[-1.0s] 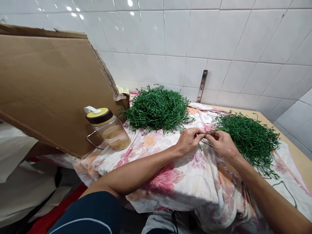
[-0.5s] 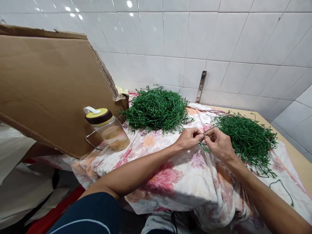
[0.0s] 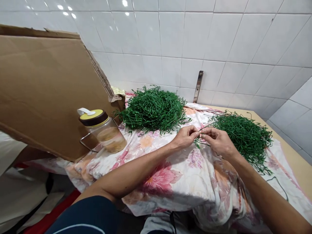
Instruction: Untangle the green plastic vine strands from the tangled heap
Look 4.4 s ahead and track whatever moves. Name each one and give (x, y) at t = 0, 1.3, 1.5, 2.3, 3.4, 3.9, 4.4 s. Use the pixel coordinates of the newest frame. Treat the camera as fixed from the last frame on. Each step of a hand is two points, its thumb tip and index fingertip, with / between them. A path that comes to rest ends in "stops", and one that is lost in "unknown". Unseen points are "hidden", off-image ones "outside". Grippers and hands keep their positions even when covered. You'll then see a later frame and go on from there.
right hand: (201, 136)/(200, 134) (234, 119)/(235, 120) unknown

